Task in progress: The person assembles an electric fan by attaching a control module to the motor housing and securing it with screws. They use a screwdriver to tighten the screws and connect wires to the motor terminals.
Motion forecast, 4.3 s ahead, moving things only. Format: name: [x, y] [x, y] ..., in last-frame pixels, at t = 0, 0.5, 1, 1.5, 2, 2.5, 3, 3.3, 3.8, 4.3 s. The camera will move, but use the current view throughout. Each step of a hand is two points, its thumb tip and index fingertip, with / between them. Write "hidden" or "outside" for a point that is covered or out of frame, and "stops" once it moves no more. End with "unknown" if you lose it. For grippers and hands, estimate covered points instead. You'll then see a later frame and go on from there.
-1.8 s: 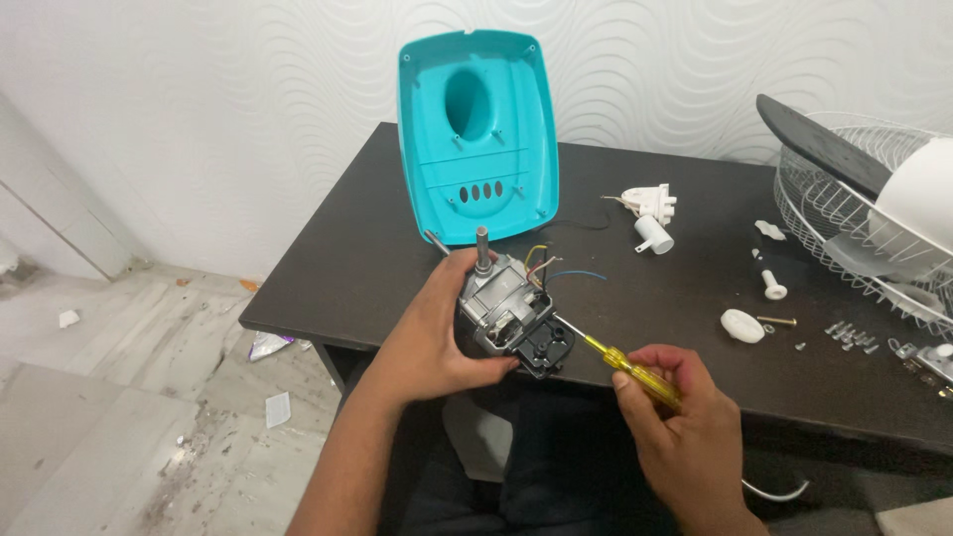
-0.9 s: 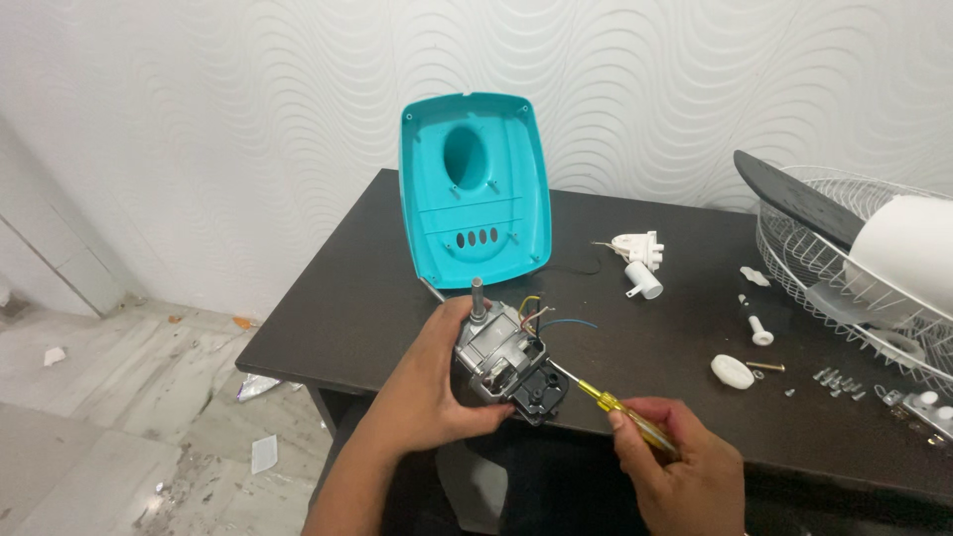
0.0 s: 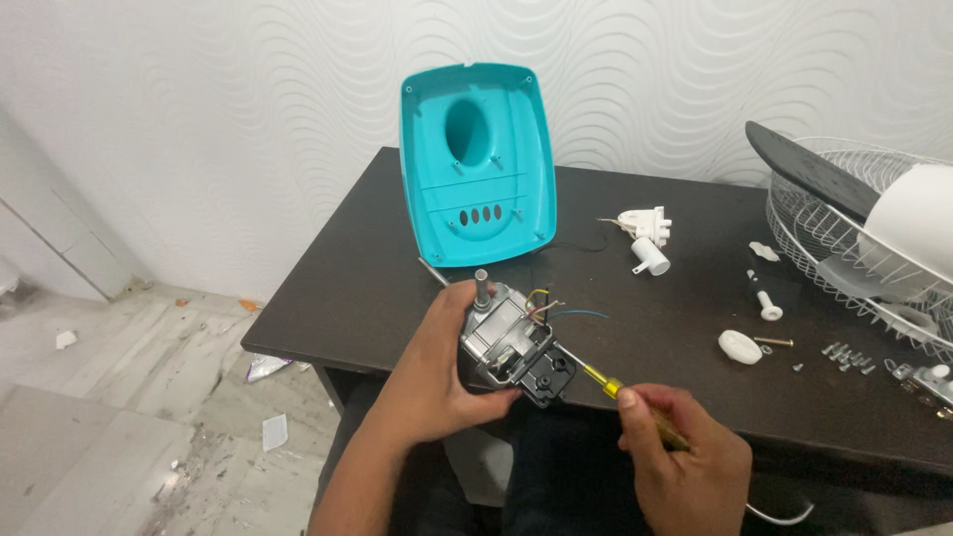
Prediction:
silver fan motor with black module and wires: [506, 341] [513, 350] [520, 360] [521, 354] [517, 354] [514, 347] [517, 349] [517, 349] [518, 348] [518, 338]
yellow-handled screwdriver: [619, 392] [631, 398] [631, 419] [624, 409] [621, 407] [636, 360] [585, 324] stops
left hand: [515, 396]/[485, 285] [518, 404]/[486, 295] [522, 412]/[501, 303] [516, 403]/[511, 296] [514, 407]/[500, 298] [527, 408]/[486, 292] [532, 419]/[491, 303] [533, 409]/[491, 299] [530, 407]/[495, 294] [535, 388]/[484, 268]
right hand: [632, 394]/[632, 402] [638, 412]/[647, 406] [633, 428]/[656, 416] [630, 411]/[633, 423] [639, 399]/[621, 434] [653, 385]/[642, 359] [551, 402]/[567, 337] [554, 402]/[568, 334] [553, 407]/[565, 334] [542, 404]/[572, 342]

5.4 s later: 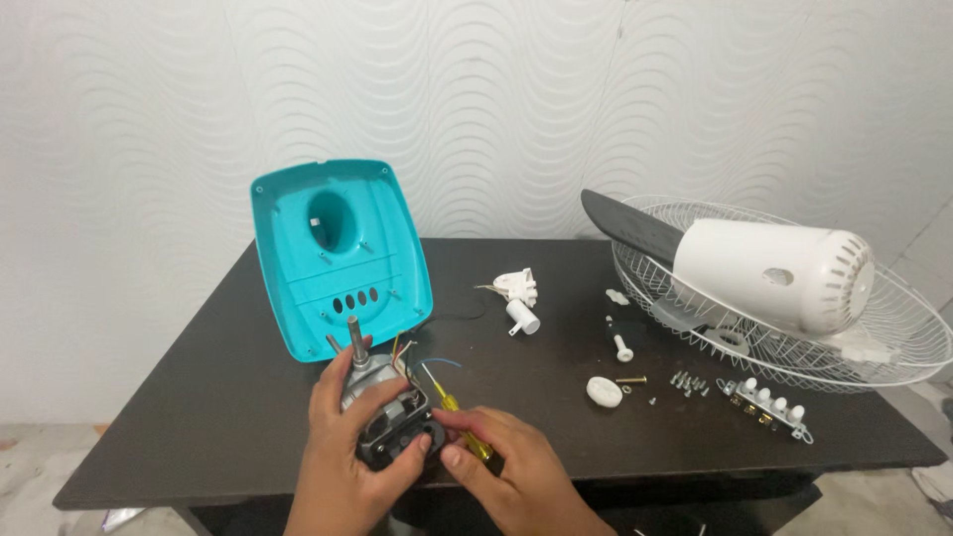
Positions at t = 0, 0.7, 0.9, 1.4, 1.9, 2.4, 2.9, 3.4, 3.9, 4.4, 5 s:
silver fan motor with black module and wires: [384, 405] [398, 404] [403, 397] [403, 388] [396, 396] [400, 391] [407, 398] [410, 409] stops
yellow-handled screwdriver: [453, 408] [458, 404] [462, 402] [466, 393] [468, 393] [466, 382] [472, 383] [466, 384] stops
left hand: [420, 443]/[402, 387] [428, 453]/[421, 390] [430, 449]/[426, 387] [432, 438]/[426, 378] [442, 456]/[418, 377] [441, 449]/[421, 370] [453, 454]/[432, 385] [456, 474]/[439, 404] [457, 475]/[445, 407] stops
right hand: [448, 454]/[440, 415] [445, 429]/[451, 435] [446, 422]/[451, 428] [448, 415]/[452, 422] [452, 408]/[455, 418] [452, 398]/[456, 409] [455, 413]/[463, 420] [453, 423]/[455, 419] [458, 417]/[457, 412] [452, 424]/[452, 420] [456, 420]/[445, 415]

